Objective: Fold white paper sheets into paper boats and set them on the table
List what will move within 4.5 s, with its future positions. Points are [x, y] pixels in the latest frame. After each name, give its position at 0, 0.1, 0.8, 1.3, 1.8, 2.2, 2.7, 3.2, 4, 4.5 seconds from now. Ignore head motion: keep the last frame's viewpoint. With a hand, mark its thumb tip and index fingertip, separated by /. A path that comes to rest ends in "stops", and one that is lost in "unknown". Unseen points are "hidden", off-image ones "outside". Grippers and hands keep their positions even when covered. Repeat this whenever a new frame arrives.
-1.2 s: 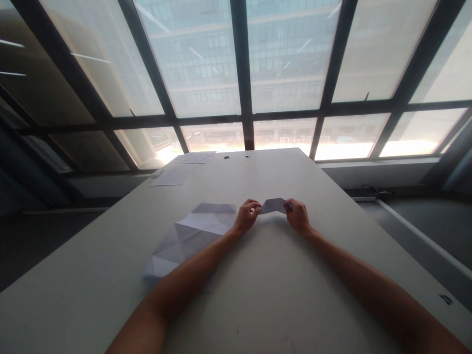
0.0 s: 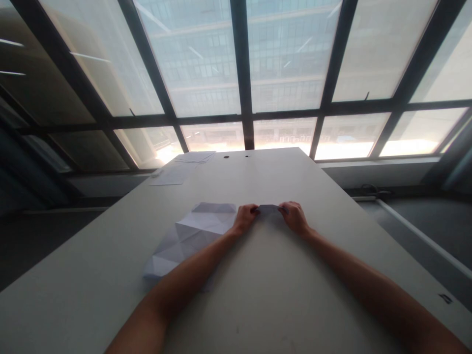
small folded white paper: [269, 210] [269, 210] [267, 204] [268, 202] stops
left hand: [259, 212]/[262, 209] [258, 211]/[262, 209] [254, 207]/[257, 205] [254, 206]/[256, 205] stops
right hand: [279, 208]/[278, 210] [278, 208]/[278, 211] [286, 207]/[283, 205] [287, 207]/[286, 207] [285, 206]/[284, 206] [286, 206]/[286, 205] [284, 208]/[281, 202] [287, 202]/[287, 199] [287, 200]/[286, 208] [288, 201]/[287, 207]

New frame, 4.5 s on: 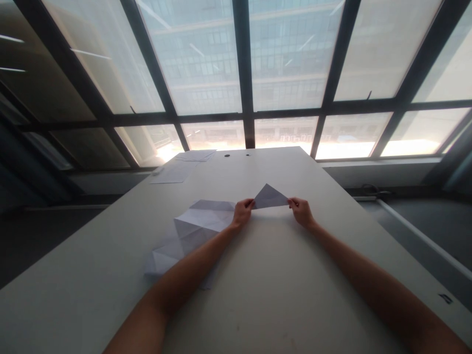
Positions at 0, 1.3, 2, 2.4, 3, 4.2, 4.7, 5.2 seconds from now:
small folded white paper: [269, 198] [275, 214] [271, 223] stops
left hand: [255, 201]/[257, 201] [262, 220]/[276, 213] [271, 227]/[277, 213] [272, 226]/[277, 214] unknown
right hand: [288, 200]/[287, 206] [290, 207]/[288, 208] [274, 215]/[270, 206] [279, 211]/[279, 202] [279, 212]/[279, 202] [279, 212]/[279, 202] [276, 217]/[275, 206] [270, 224]/[271, 207]

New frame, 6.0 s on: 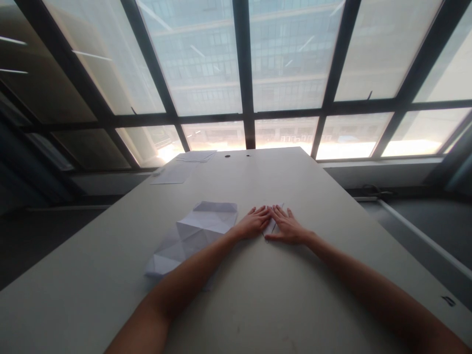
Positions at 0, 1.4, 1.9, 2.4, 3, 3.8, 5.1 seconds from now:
left hand: [270, 222]/[277, 212] [274, 239]/[274, 210] [274, 239]/[276, 215] unknown
right hand: [266, 238]/[268, 207] [273, 220]/[273, 207] [281, 212]/[283, 202] [277, 213]/[275, 205] [283, 210]/[284, 200] [281, 212]/[280, 205] [281, 212]/[280, 205]

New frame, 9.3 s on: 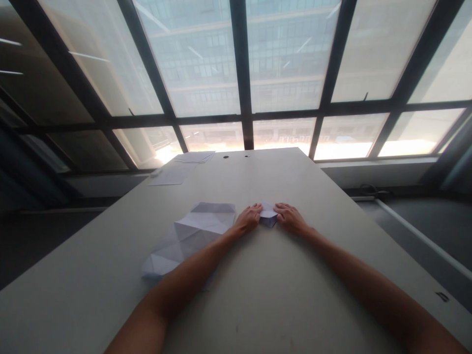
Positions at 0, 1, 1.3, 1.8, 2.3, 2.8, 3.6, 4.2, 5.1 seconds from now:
left hand: [259, 215]/[265, 208] [265, 218]/[265, 207] [258, 214]/[258, 204] [270, 222]/[272, 208] [266, 220]/[269, 209] [268, 223]/[269, 208] [269, 223]/[268, 208] [266, 220]/[270, 210] [258, 213]/[263, 206]
right hand: [278, 215]/[272, 210] [275, 218]/[267, 209] [271, 220]/[267, 211] [272, 221]/[267, 208] [269, 225]/[265, 217] [269, 224]/[263, 211] [280, 208]/[277, 200] [266, 225]/[261, 208] [271, 220]/[268, 209]

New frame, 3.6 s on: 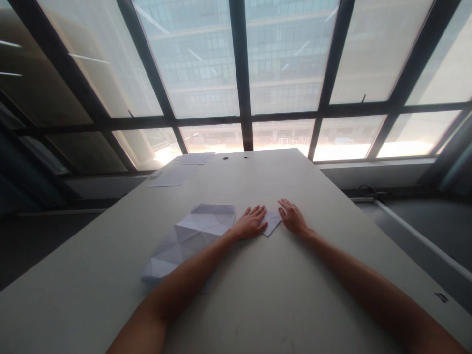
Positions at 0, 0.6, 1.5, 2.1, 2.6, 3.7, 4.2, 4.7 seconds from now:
left hand: [268, 224]/[268, 209] [265, 221]/[270, 211] [258, 214]/[262, 207] [270, 231]/[272, 211] [269, 231]/[272, 212] [266, 218]/[269, 214] [264, 217]/[267, 216] [259, 212]/[262, 208]
right hand: [280, 209]/[277, 201] [266, 227]/[261, 209] [270, 221]/[268, 210] [272, 220]/[269, 209] [272, 220]/[268, 210] [268, 221]/[264, 217] [275, 214]/[273, 219] [279, 210]/[277, 207]

